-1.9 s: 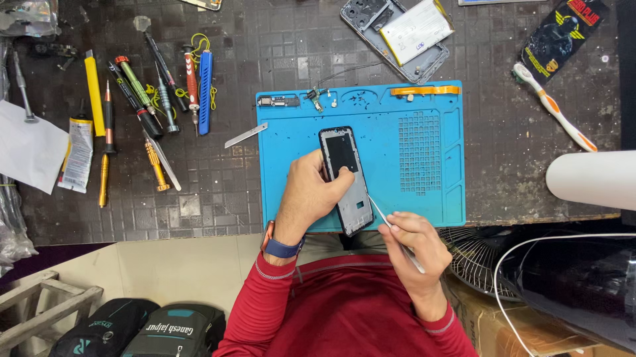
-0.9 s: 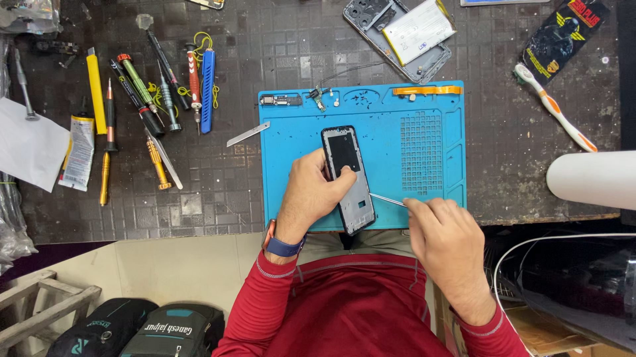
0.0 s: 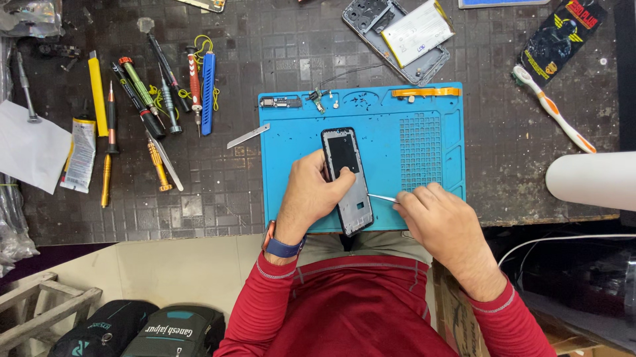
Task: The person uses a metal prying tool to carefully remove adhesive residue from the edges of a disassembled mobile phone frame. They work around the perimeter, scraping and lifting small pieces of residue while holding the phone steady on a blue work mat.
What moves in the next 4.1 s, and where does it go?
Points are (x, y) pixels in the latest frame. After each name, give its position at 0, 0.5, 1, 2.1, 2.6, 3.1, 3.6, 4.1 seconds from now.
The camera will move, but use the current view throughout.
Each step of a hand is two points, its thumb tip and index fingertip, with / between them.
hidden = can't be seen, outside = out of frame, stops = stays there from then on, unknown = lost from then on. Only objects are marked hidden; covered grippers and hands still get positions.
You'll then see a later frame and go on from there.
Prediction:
metal tweezers (prying tool): (396, 200) (394, 197) (397, 196) (390, 194) (389, 195) (390, 203) (378, 171) (372, 165)
right hand: (396, 207)/(402, 198) (395, 203)/(399, 192) (392, 200)/(400, 193) (387, 198)/(392, 191) (387, 201)/(394, 192) (383, 208)/(395, 200) (383, 179)/(383, 166) (376, 172)/(375, 158)

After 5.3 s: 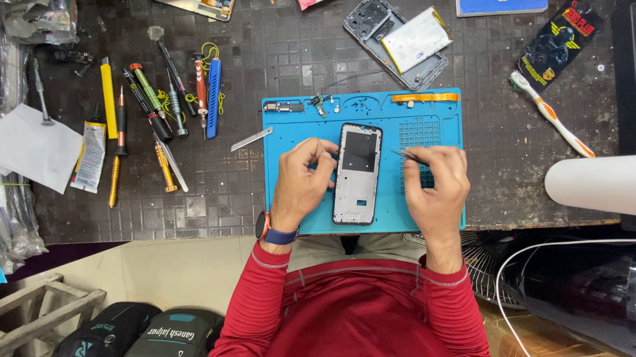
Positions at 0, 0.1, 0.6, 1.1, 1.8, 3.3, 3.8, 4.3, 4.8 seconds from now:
black and silver phone frame: (358, 175) (358, 175) (358, 175) (358, 175) (351, 189) (375, 171) (362, 169) (359, 171) (369, 149)
metal tweezers (prying tool): (409, 157) (411, 157) (411, 162) (411, 159) (406, 159) (480, 145) (442, 133) (425, 135) (451, 120)
left hand: (328, 153)/(329, 162) (331, 158)/(325, 166) (339, 157)/(329, 143) (342, 152)/(334, 146) (359, 136)/(351, 134) (369, 130)/(369, 122) (373, 120)/(368, 118) (376, 125)/(375, 119) (376, 121)/(391, 106)
right hand: (409, 161)/(411, 153) (410, 161)/(413, 153) (407, 164)/(411, 157) (404, 163)/(409, 152) (400, 162)/(404, 152) (476, 155)/(491, 170) (449, 135)/(452, 126) (428, 144)/(432, 130) (456, 140)/(450, 132)

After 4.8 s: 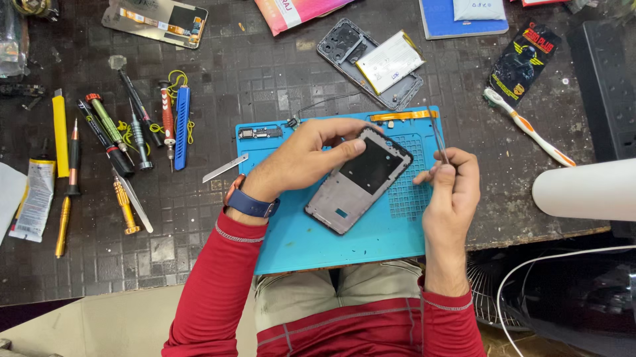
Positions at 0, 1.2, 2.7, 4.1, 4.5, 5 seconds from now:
black and silver phone frame: (359, 180) (332, 202) stops
metal tweezers (prying tool): (438, 142) (450, 181) (441, 201) (407, 208) (416, 208) (423, 207)
left hand: (362, 148)/(376, 131) (353, 194)/(372, 162) stops
right hand: (446, 162)/(439, 154) (422, 185)/(424, 184) (415, 193)/(423, 197) (379, 209)/(379, 206) (387, 204)/(392, 207) (393, 204)/(397, 206)

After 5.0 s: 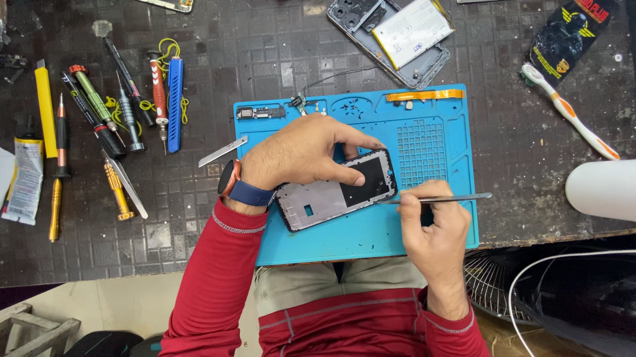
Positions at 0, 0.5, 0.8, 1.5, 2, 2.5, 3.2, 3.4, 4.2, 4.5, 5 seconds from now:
metal tweezers (prying tool): (437, 199) (417, 202) (393, 219) (380, 231) (374, 241) (361, 225) (367, 221) (366, 221) (365, 225) stops
left hand: (359, 186)/(381, 150) (360, 188)/(380, 150) (359, 187)/(378, 149) (357, 188)/(376, 150) (360, 185)/(373, 151) stops
right hand: (404, 194)/(408, 197) (383, 204)/(384, 203) (367, 224)/(369, 211) (354, 240)/(350, 220) (349, 246)/(346, 228) (332, 231)/(335, 221) (333, 222)/(343, 222) (332, 223)/(344, 223) (331, 224)/(343, 224) (332, 224)/(344, 223) (327, 227)/(339, 224)

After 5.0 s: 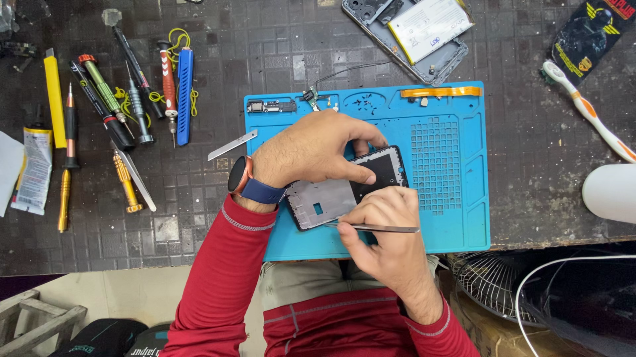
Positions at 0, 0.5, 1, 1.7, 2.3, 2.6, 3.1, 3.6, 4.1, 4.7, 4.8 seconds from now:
metal tweezers (prying tool): (373, 227) (373, 229) (370, 228) (360, 236) (360, 242) (363, 244) (425, 271) (338, 272) (314, 270) (315, 263) (313, 260)
right hand: (337, 225)/(348, 222) (337, 225)/(349, 224) (335, 225)/(346, 225) (327, 238)/(332, 232) (325, 250)/(331, 233) (327, 252)/(333, 234) (379, 256)/(372, 238) (334, 242)/(332, 233) (333, 249)/(335, 244) (336, 248)/(336, 240) (336, 246)/(335, 238)

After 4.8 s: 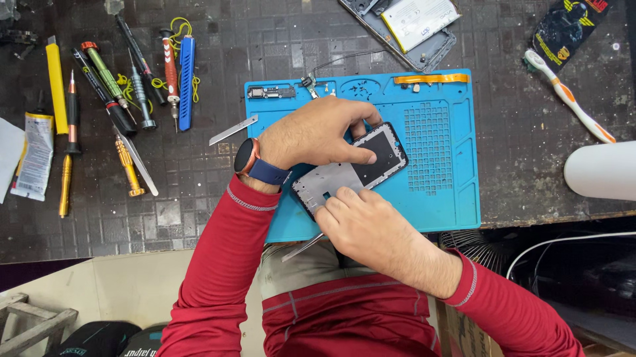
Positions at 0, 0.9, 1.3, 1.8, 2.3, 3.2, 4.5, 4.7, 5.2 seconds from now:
metal tweezers (prying tool): (313, 241) (330, 225) (327, 235) (317, 229) (354, 209) (318, 236) (326, 242) (319, 243) (317, 238)
right hand: (335, 228)/(334, 219) (346, 224)/(343, 211) (338, 227)/(331, 211) (332, 223)/(322, 207) (363, 211)/(362, 199) (328, 227)/(321, 213) (340, 227)/(333, 214) (335, 225)/(334, 218) (335, 224)/(339, 220)

